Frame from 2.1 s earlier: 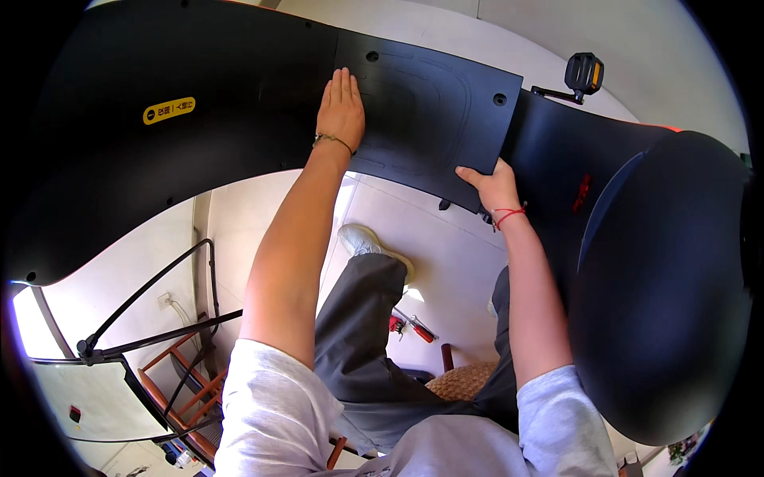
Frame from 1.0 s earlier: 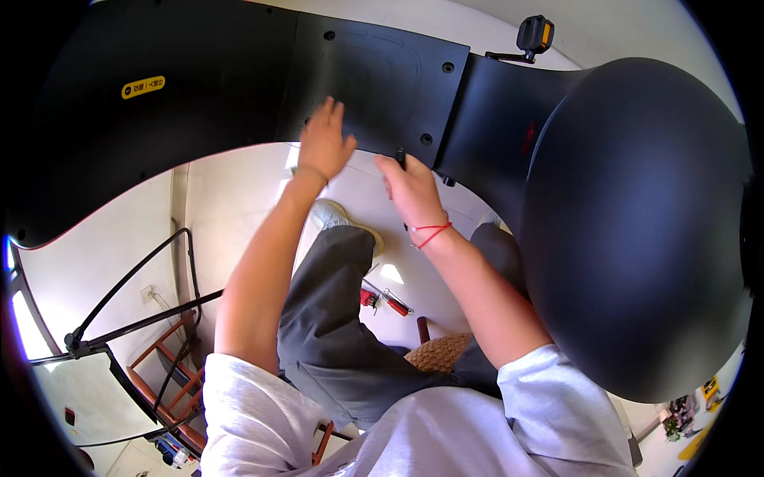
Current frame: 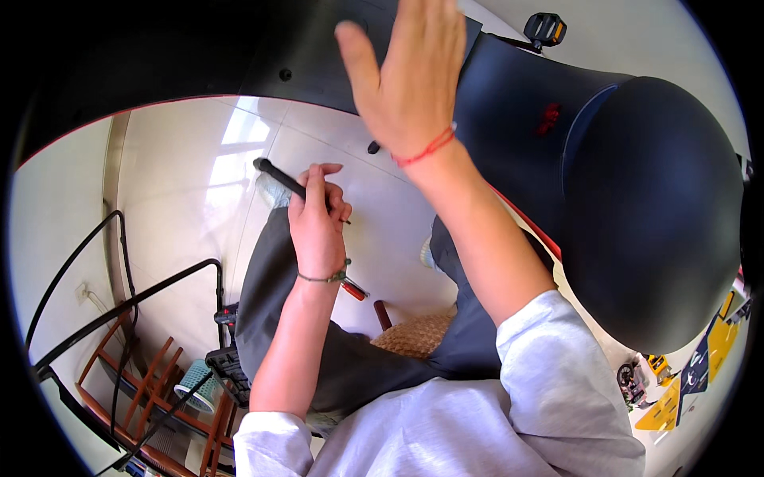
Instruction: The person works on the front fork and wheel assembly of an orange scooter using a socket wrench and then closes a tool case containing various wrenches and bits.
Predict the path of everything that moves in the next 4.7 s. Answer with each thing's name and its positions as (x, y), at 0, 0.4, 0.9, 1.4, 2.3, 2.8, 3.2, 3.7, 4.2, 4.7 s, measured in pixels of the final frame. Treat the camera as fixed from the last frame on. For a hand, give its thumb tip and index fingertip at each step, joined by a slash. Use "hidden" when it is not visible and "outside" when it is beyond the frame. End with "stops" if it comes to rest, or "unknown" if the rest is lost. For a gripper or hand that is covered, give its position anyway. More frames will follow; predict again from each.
black scooter deck cover panel: (346, 54) (368, 52) (377, 47) (369, 49) (379, 40) (363, 36) (377, 45) (382, 59) stops
black bit-holder screwdriver: (298, 188) (296, 198) (313, 205) (307, 205) (341, 213) (317, 219) (279, 203) (305, 166) (266, 254) (328, 403)
left hand: (318, 170)/(340, 170) (314, 179)/(343, 184) (329, 186)/(353, 196) (330, 187)/(357, 196) (364, 195)/(389, 205) (337, 196)/(363, 204) (295, 186)/(322, 191) (332, 160)/(356, 170) (290, 259)/(300, 275) (347, 404)/(351, 403)
right hand: (352, 39)/outside (390, 60)/(417, 31) (387, 18)/outside (432, 7)/(452, 16) outside (290, 17)/outside (280, 76)/(289, 38) (352, 102)/(367, 67) (445, 341)/(444, 318) (478, 387)/(504, 367)

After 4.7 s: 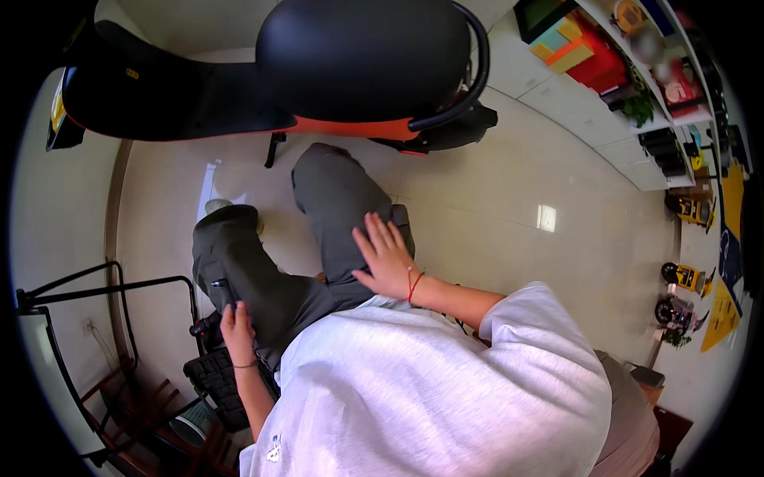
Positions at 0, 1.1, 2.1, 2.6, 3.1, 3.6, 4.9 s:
black bit-holder screwdriver: (226, 298) (381, 204) (349, 181) (325, 210) (270, 225) (255, 249) (260, 291)
left hand: (242, 302)/(249, 308) (283, 304)/(236, 294) (254, 312)/(254, 306) (261, 359)/(261, 353) (246, 398)/(243, 392) (342, 410)/(340, 409) (246, 296)/(255, 289)
right hand: (358, 272)/(358, 230) (394, 215)/(392, 202) (359, 197)/(356, 190) (340, 225)/(330, 211) (275, 230)/(273, 227) (259, 252)/(258, 251) (259, 290)/(260, 292)

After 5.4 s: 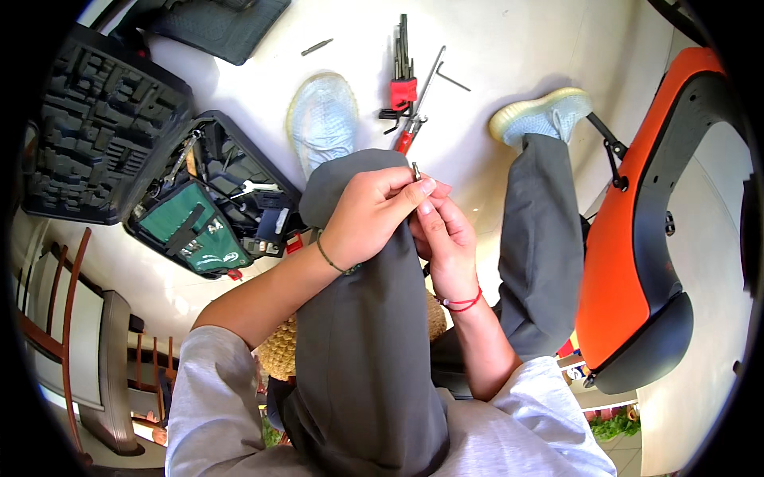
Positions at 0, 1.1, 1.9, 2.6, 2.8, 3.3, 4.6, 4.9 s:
black bit-holder screwdriver: (420, 193) (388, 195) (393, 201) (353, 192) (292, 185) (225, 188) (250, 195) hidden
left hand: (430, 182)/(441, 191) (363, 146)/(380, 154) (364, 146)/(394, 177) (324, 156)/(352, 175) (239, 150)/(269, 156) (238, 184)/(238, 175) (255, 198)/(247, 184) (300, 139)/(302, 125)
right hand: (424, 207)/(410, 195) (393, 218)/(392, 186) (399, 220)/(406, 206) (356, 201)/(365, 182) (299, 198)/(300, 171) (339, 50)/(335, 41) (461, 121)/(468, 117) (458, 86)/(464, 74)

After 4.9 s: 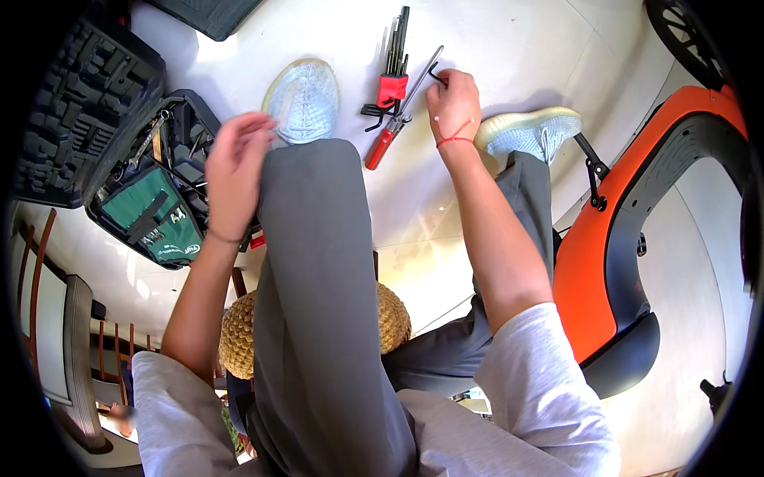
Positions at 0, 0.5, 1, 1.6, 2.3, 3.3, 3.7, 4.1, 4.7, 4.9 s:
single L-shaped hex key: (436, 75) (425, 132) (392, 185) (388, 194) (387, 191) hidden hidden hidden hidden hidden
hex key set in red holder: (392, 86) (387, 80) (361, 135) (368, 142) (378, 155) (379, 180) (365, 183) (196, 164) (166, 216) (168, 214)
red-handled screwdriver with small wrench: (395, 123) (395, 123) (395, 123) (395, 123) (395, 123) (395, 123) (395, 123) (408, 120) (381, 89) (163, 168)
left hand: (263, 131)/(266, 116) (399, 86)/(373, 86) (342, 117)/(371, 118) (354, 124)/(379, 130) (374, 139)/(384, 152) (391, 168)/(388, 182) (363, 166)/(369, 174) (179, 173)/(196, 144) (166, 214)/(171, 225) (168, 211)/(172, 223)
right hand: (438, 85)/(447, 73) (441, 133)/(435, 126) (413, 214)/(404, 196) (408, 228)/(398, 207) (398, 233)/(403, 204) (387, 218)/(392, 206) (429, 167)/(424, 164) (384, 136)/(403, 134) (379, 113)/(381, 85) (213, 175)/(185, 151)

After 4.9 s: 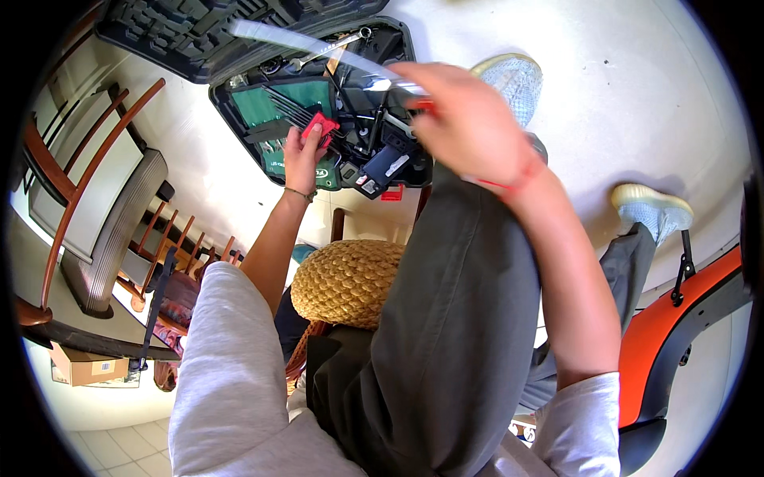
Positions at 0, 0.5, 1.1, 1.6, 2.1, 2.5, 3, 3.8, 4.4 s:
hex key set in red holder: (319, 129) (329, 128) (339, 119) stops
red-handled screwdriver with small wrench: (388, 81) (343, 67) stops
black cordless drill: hidden hidden hidden hidden outside outside outside (636, 102) (632, 109)
black plastic tool case: (292, 50) (292, 50) (292, 50) (292, 50) (292, 50) (292, 50) (292, 50) (306, 57) (272, 106)
left hand: (315, 126)/(312, 140) (324, 127)/(332, 131) (298, 89)/(290, 68) (311, 86)/(307, 76) (347, 71)/(352, 50) (323, 97)/(322, 74) (230, 57)/(219, 32) unknown
right hand: (422, 116)/(401, 78) (428, 118)/(414, 94) (440, 113)/(430, 95) (477, 73)/(482, 40) outside outside (640, 76)/(629, 87) (607, 164)/(600, 167) (437, 242)/(432, 239)

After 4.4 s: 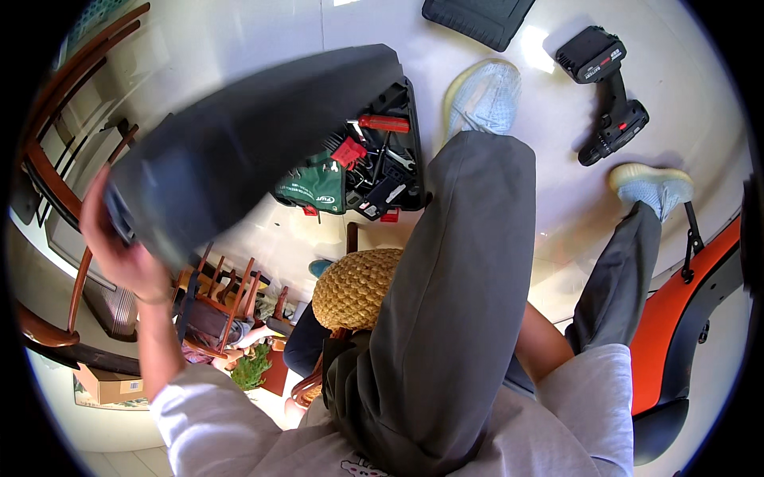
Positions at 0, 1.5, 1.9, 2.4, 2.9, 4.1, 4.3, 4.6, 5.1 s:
black plastic tool case: (286, 143) (274, 37) (224, 64) (163, 103) (182, 99) (302, 56) (303, 58) (303, 59) (312, 54)
green wrench pouch: (313, 182) (313, 182) (313, 182) (313, 182) (313, 182) (267, 87) (274, 71) (269, 93) (281, 85)
black controller box with label and wires: (384, 194) (384, 194) (384, 194) (359, 65) (349, 52) stops
left hand: (143, 199)/(100, 175) (105, 156)/(84, 143) (110, 98)/(84, 83) (145, 96)/(109, 76) (177, 101)/(106, 59) (243, 90)/(248, 82) (270, 85)/(268, 73) (325, 105)/(283, 69) (298, 117)/(276, 86)
right hand: (444, 246)/(439, 244) (405, 196)/(403, 185) (539, 210)/(550, 200) (382, 82)/(368, 69) (369, 100)/(384, 53) (620, 77)/outside (612, 78)/(466, 3) (607, 82)/(469, 4) (601, 86)/(476, 8)

